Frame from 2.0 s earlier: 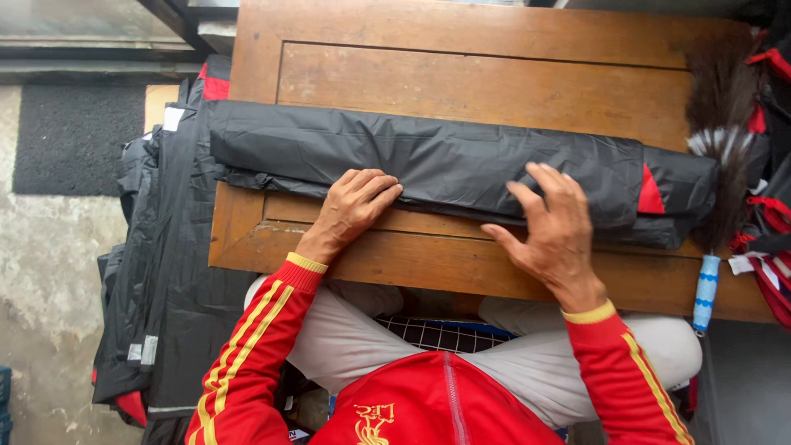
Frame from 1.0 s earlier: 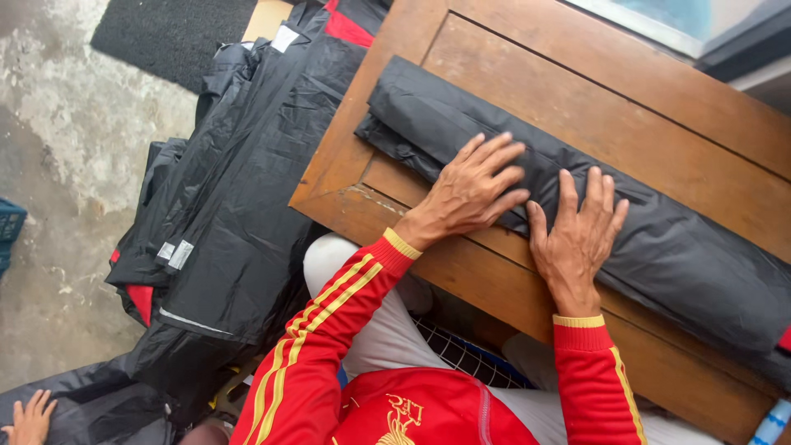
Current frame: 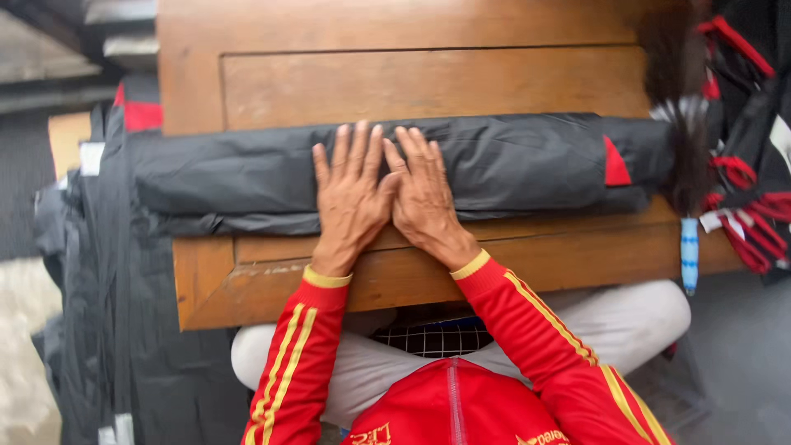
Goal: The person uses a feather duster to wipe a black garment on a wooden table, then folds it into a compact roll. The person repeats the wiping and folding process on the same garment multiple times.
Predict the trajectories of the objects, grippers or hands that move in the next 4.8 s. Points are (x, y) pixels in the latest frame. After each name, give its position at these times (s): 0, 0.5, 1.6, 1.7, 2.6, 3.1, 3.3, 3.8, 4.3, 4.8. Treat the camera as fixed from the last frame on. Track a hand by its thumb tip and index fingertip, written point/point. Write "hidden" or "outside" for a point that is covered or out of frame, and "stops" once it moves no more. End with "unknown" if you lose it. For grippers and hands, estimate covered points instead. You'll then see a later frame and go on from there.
folded black garment with red patch: (408, 173) (435, 169) (484, 175) (486, 175) (458, 117) (432, 125) (437, 122) (456, 120) (446, 123) (439, 128)
left hand: (400, 175)/(381, 131) (408, 173)/(400, 135) (549, 200)/(552, 145) (563, 217)/(563, 158) (571, 164)/(568, 75) (563, 163)/(560, 78) (554, 146)/(547, 71) (501, 163)/(480, 82) (494, 183)/(492, 105) (494, 168)/(496, 105)
right hand: (390, 181)/(384, 143) (562, 161)/(599, 128) (525, 159)/(555, 112) (546, 160)/(576, 110) (558, 90)/(593, 51) (642, 61)/(667, 24) (527, 92)/(552, 46) (525, 90)/(551, 51) (459, 109)/(486, 54) (470, 110)/(512, 63)

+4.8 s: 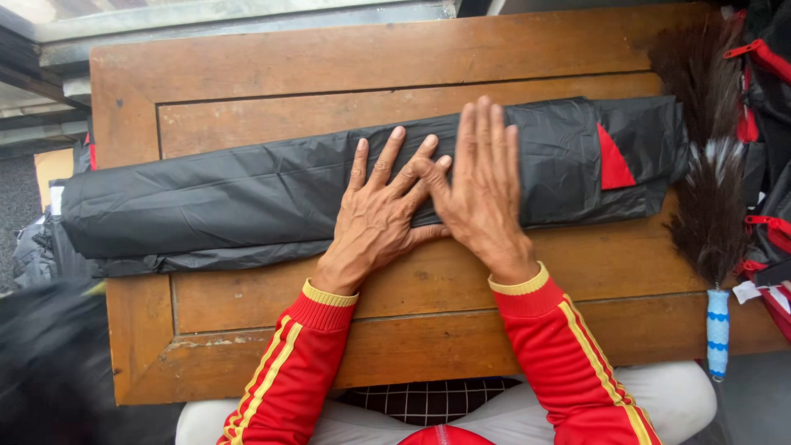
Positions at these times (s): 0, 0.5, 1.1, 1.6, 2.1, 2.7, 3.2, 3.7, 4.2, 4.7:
folded black garment with red patch: (383, 188) (388, 188) (380, 188) (384, 185) (381, 185) (357, 190) (345, 186) (360, 184) (341, 193) (302, 210)
left hand: (454, 232)/(450, 159) (455, 231)/(455, 159) (454, 231)/(444, 159) (456, 230)/(400, 137) (440, 210)/(376, 131) (409, 202)/(330, 130) (348, 212)/(209, 147) (395, 166)/(276, 122) (228, 151)/(103, 153) (183, 153)/(110, 138)
right hand: (418, 166)/(469, 106) (531, 134)/(586, 101) (433, 165)/(468, 102) (427, 162)/(448, 117) (378, 161)/(399, 112) (337, 156)/(352, 107) (325, 165)/(348, 115) (331, 163)/(355, 113) (321, 170)/(349, 117) (183, 191)/(187, 125)

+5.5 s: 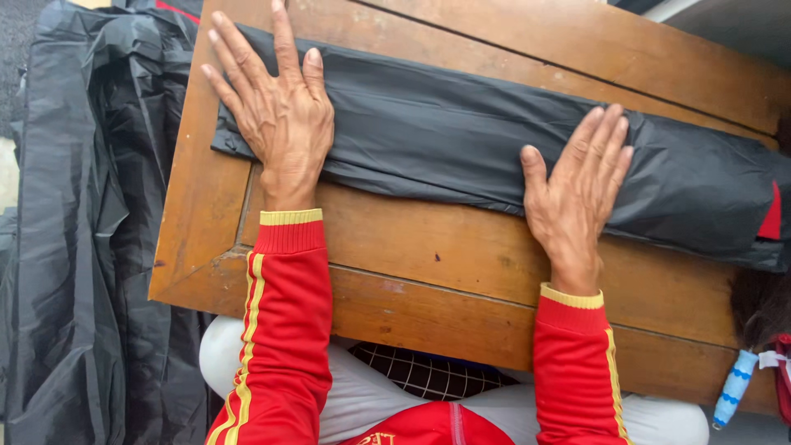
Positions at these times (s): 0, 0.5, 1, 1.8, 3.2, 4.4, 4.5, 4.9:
folded black garment with red patch: (494, 146) (494, 157) (514, 165) (608, 197) (537, 170) (506, 174) (501, 173) (484, 161)
feather duster with blue handle: (769, 290) (769, 290) (769, 290) (769, 290) outside (649, 233) (650, 228) (647, 225)
left hand: (311, 51)/(274, 5) (500, 148)/(526, 95) (523, 217)/(547, 140) (658, 306)/(713, 201) (643, 267)/(708, 210) (578, 265)/(678, 161) (536, 252)/(587, 135) (531, 231)/(542, 132)
right hand: (528, 152)/(600, 113) (507, 161)/(558, 119) (503, 154)/(569, 106) (679, 185)/(738, 162) (784, 338)/outside (652, 314)/(662, 270) (654, 315)/(661, 268) (642, 315)/(652, 269)

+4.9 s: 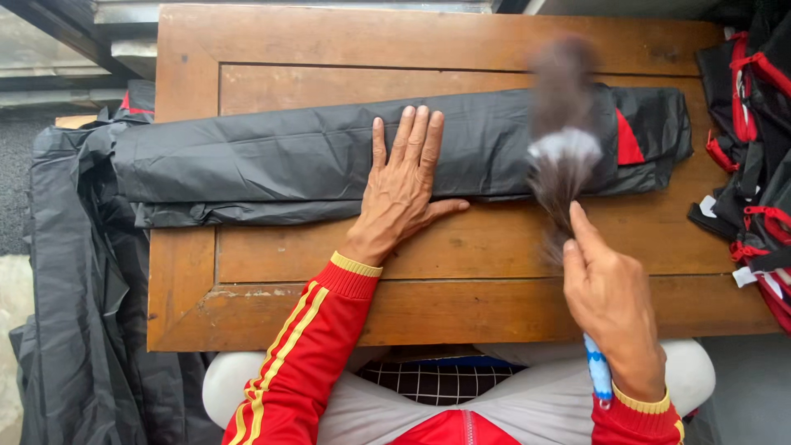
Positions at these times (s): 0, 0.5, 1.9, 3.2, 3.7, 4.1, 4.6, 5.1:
folded black garment with red patch: (405, 156) (405, 156) (414, 149) (386, 147) (388, 146) (387, 148) (422, 144) (451, 144)
feather duster with blue handle: (564, 173) (535, 194) (445, 201) (435, 165) (327, 158) (325, 167) (518, 174) (679, 152)
left hand: (469, 206)/(438, 118) (465, 207)/(445, 126) (414, 205)/(387, 115) (171, 97)/(167, 94) (142, 151)/(143, 136) (196, 96)/(151, 69) (441, 187)/(399, 98) (445, 195)/(446, 139)
right hand: (571, 247)/(571, 207) (568, 260)/(565, 220) (481, 263)/(470, 220) (424, 238)/(435, 200) (334, 241)/(338, 194) (358, 241)/(355, 200) (513, 245)/(528, 205) (639, 225)/(677, 198)

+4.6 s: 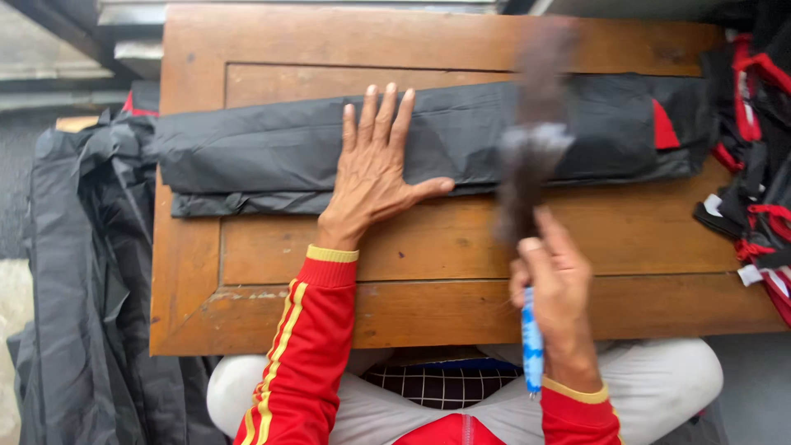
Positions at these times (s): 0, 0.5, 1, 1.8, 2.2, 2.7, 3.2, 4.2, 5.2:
folded black garment with red patch: (433, 142) (462, 143) (464, 133) (480, 200) (445, 199) (461, 197) (462, 198) (487, 186) (504, 164)
feather duster with blue handle: (529, 173) (687, 151) (516, 139) (552, 172) (543, 113) (566, 177) (737, 176) (703, 238) (703, 238)
left hand: (451, 186)/(410, 97) (455, 194)/(456, 138) (450, 181)/(453, 162) (409, 208)/(416, 204) (377, 173)/(374, 157) (546, 203)/(535, 151) (552, 190)/(545, 149) (533, 167)/(530, 124) (476, 142)/(472, 97)
right hand: (524, 245)/(538, 205) (651, 225)/(691, 197) (585, 185)/(562, 121) (641, 204)/(639, 179) (597, 156)/(595, 111) (611, 256)/(594, 200) (732, 254)/(741, 213) (530, 178)/(577, 120) (562, 141)/(594, 106)

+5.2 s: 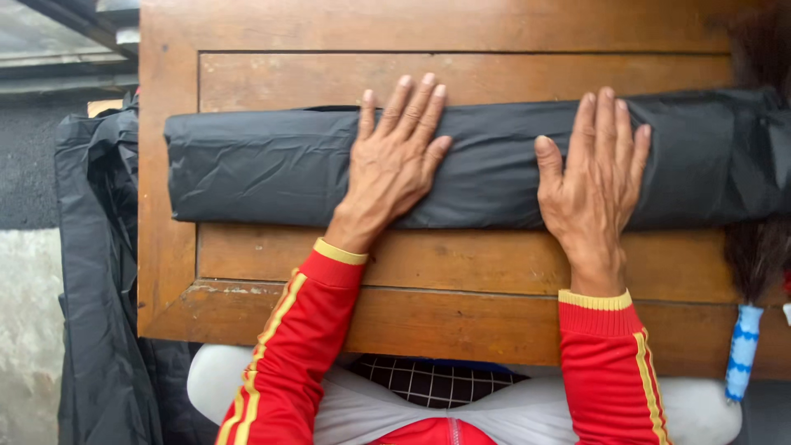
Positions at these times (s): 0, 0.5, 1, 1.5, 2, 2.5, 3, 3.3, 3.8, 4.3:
folded black garment with red patch: (476, 167) (450, 165) (436, 164) (396, 165) (381, 167) (413, 159) (412, 154) (369, 149) (407, 144) (454, 150)
left hand: (448, 139)/(443, 87) (412, 126)/(402, 83) (405, 129)/(397, 83) (241, 91)/(234, 58) (255, 91)/(244, 58) (253, 96)/(251, 111) unknown
right hand: (543, 142)/(591, 97) (431, 173)/(461, 110) (438, 158)/(473, 101) (434, 161)/(468, 105) (182, 200)/(208, 119) (329, 168)/(365, 98) (418, 131)/(464, 73) (370, 140)/(388, 83) (503, 129)/(553, 71) (622, 113)/(672, 60)

